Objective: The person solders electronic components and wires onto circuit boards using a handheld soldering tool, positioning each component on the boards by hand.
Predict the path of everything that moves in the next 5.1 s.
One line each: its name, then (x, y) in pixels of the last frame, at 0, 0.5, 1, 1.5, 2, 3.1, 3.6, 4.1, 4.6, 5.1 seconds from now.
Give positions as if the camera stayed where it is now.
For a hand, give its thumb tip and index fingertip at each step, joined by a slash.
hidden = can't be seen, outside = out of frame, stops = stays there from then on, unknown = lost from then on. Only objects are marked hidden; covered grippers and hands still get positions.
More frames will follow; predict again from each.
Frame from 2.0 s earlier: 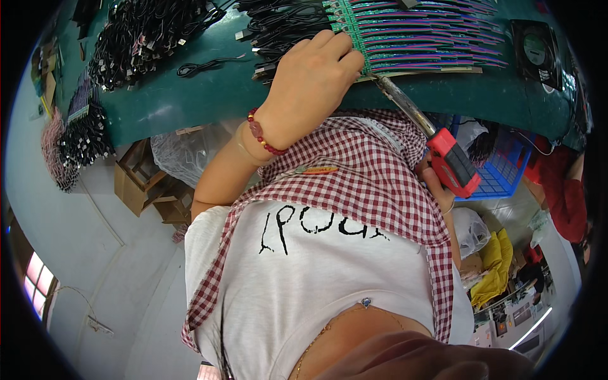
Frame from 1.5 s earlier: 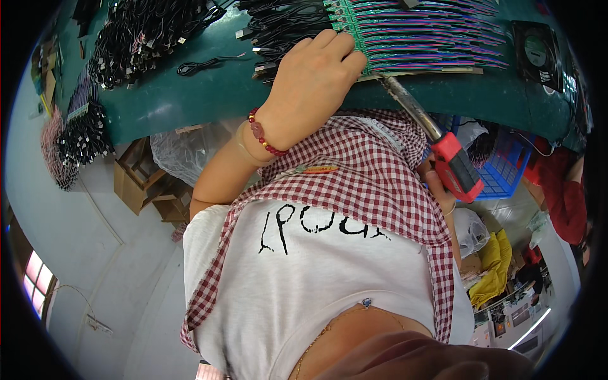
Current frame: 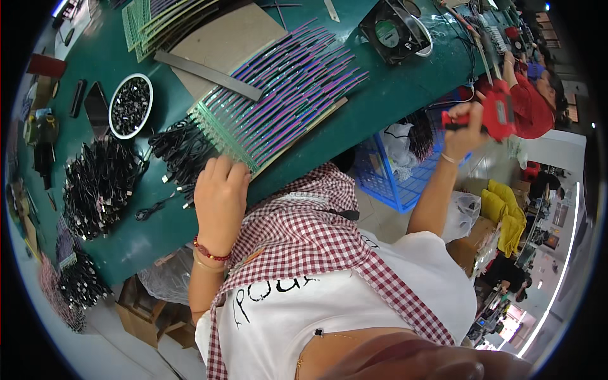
red soldering gun: (496, 103) (484, 74) (299, 42) (296, 48) (297, 46) (313, 35) (326, 36) (325, 35) (322, 37) (330, 39)
circuit board panel with black cables and colored wires: (226, 138) (230, 132) (240, 128) (241, 131) (242, 129) (73, 308) (67, 281) (66, 279) (67, 277) (66, 272)
left hand: (246, 176)/(242, 174) (241, 175)/(239, 167) (214, 107)/(208, 109) (216, 104)/(211, 111) (215, 103)/(204, 110) (59, 315)/(58, 309) (58, 281)/(58, 285) (61, 269)/(61, 281) (65, 269)/(62, 276) (118, 195)/(108, 190)
right hand: (473, 99)/(472, 89) (461, 74)/(457, 65) (297, 67)/(279, 53) (289, 75)/(275, 59) (286, 74)/(273, 58) (316, 60)/(293, 45) (328, 61)/(305, 45) (325, 60)/(303, 46) (321, 61)/(302, 46) (319, 64)/(300, 48)

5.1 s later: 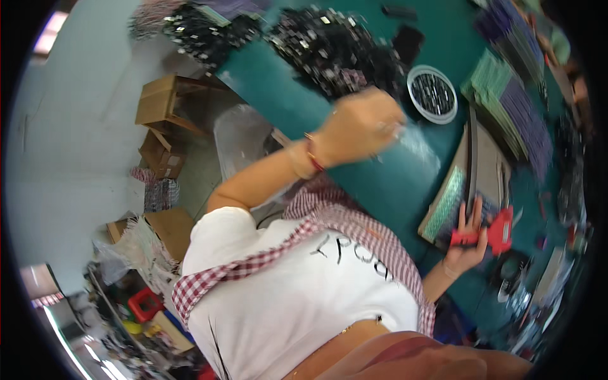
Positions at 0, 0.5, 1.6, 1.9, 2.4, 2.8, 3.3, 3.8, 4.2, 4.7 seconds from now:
red soldering gun: (500, 228) (497, 219) (496, 215) (500, 218) (507, 232) hidden hidden hidden (509, 234) (510, 236)
circuit board panel with colored wires: (446, 209) (444, 199) (440, 197) stops
left hand: (386, 113)/(389, 102) (446, 178)/(442, 156) (440, 180)/(439, 157) (441, 143)/(442, 131) (437, 100)/(433, 96) (436, 107)/(442, 99) (435, 93)/(434, 90) (410, 193)/(410, 188) (410, 202)/(414, 194) (405, 206)/(409, 200)
right hand: (485, 228)/(490, 213) (482, 222)/(486, 208) (481, 218)/(485, 205) (485, 225)/(489, 210) (491, 240)/(495, 224) unknown

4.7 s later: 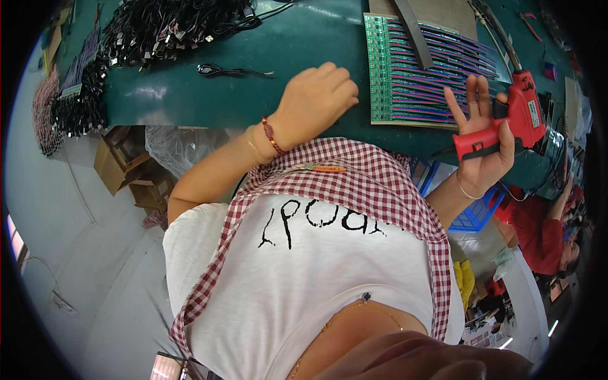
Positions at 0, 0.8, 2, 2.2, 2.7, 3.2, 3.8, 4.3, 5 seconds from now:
red soldering gun: (523, 104) (496, 89) (443, 72) (473, 74) (450, 84) (446, 87) (441, 90) (442, 89) (449, 84)
small black component: hidden hidden (390, 96) (380, 71) (357, 24) (355, 24) (353, 24) stops
left hand: (351, 104)/(350, 96) (352, 87)/(345, 85) (381, 93)/(379, 91) (359, 44)/(356, 51) (353, 24)/(346, 30) (349, 25)/(345, 30) (347, 25)/(342, 31) stops
right hand: (508, 126)/(503, 97) (469, 116)/(468, 83) (399, 104)/(417, 73) (427, 96)/(439, 70) (435, 109)/(431, 93) (426, 114)/(426, 109) (422, 115)/(425, 102) (422, 115)/(424, 103) (429, 109)/(426, 91)

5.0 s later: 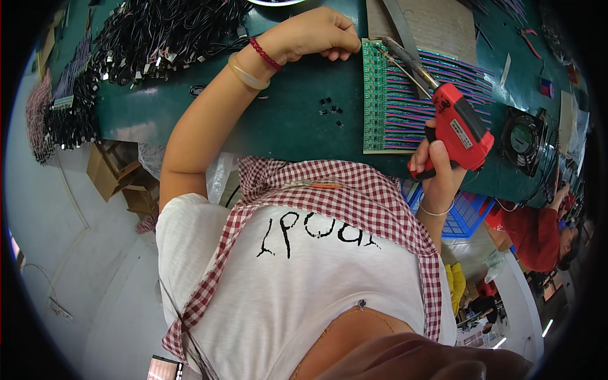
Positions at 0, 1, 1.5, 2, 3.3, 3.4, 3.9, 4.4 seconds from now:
red soldering gun: (456, 116) (501, 143) hidden hidden (464, 127) (458, 129) (452, 125) (453, 126)
left hand: (357, 47)/(349, 53) (348, 21)/(336, 19) outside (364, 46)/(366, 42) (364, 50)/(357, 60) stops
right hand: (436, 141)/(432, 121) (486, 162)/(475, 132) unknown

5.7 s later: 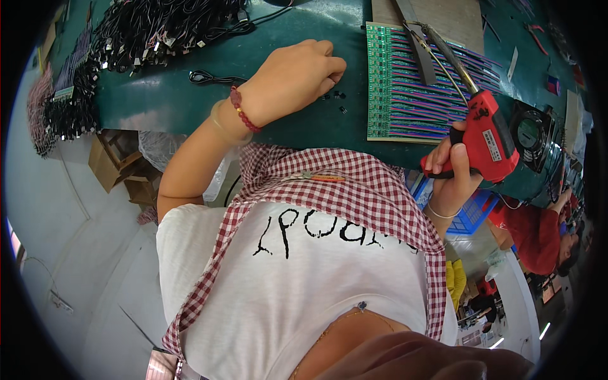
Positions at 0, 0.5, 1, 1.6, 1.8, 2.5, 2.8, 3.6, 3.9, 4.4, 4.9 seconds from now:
red soldering gun: (486, 125) (495, 130) (496, 130) (458, 106) (480, 115) (454, 126) (451, 126) (452, 130) (461, 134) (475, 135) (491, 131)
small black component: hidden hidden hidden (402, 130) (395, 107) (366, 43) (366, 43) (368, 44) (368, 44) hidden hidden
left hand: (329, 80)/(329, 75) (331, 79)/(332, 75) (341, 75)/(343, 71) (394, 127)/(392, 120) (369, 69)/(363, 73) (364, 48)/(356, 53) (363, 48)/(356, 52) (364, 46)/(357, 51) (365, 47)/(356, 51) (353, 54)/(343, 55) (351, 77)/(347, 72)
right hand: (459, 145)/(458, 122) (467, 148)/(466, 124) (468, 148)/(468, 123) (410, 132)/(431, 101) (438, 131)/(449, 108) (430, 147)/(432, 128) (428, 148)/(429, 135) (428, 152)/(429, 141) (436, 153)/(438, 135) (449, 154)/(451, 130) (448, 148)/(458, 125)

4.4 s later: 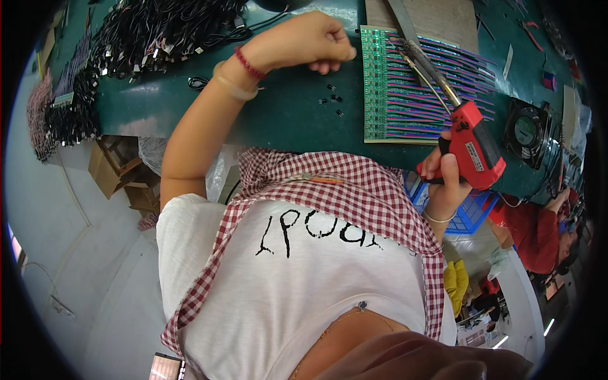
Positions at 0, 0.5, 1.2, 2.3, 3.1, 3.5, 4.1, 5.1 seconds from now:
red soldering gun: (471, 134) (487, 130) (462, 115) (445, 140) (467, 146) (480, 145) (452, 128) (443, 145)
small black component: hidden hidden hidden hidden hidden hidden (402, 144) (364, 65)
left hand: (348, 58)/(339, 59) (347, 81)/(342, 75) (374, 103)/(371, 104) unknown
right hand: (445, 154)/(447, 130) (444, 149)/(454, 125) (420, 137)/(432, 112) (422, 161)/(421, 150) (443, 165)/(444, 141) (450, 164)/(451, 138) (400, 151)/(420, 120) (418, 164)/(425, 147)

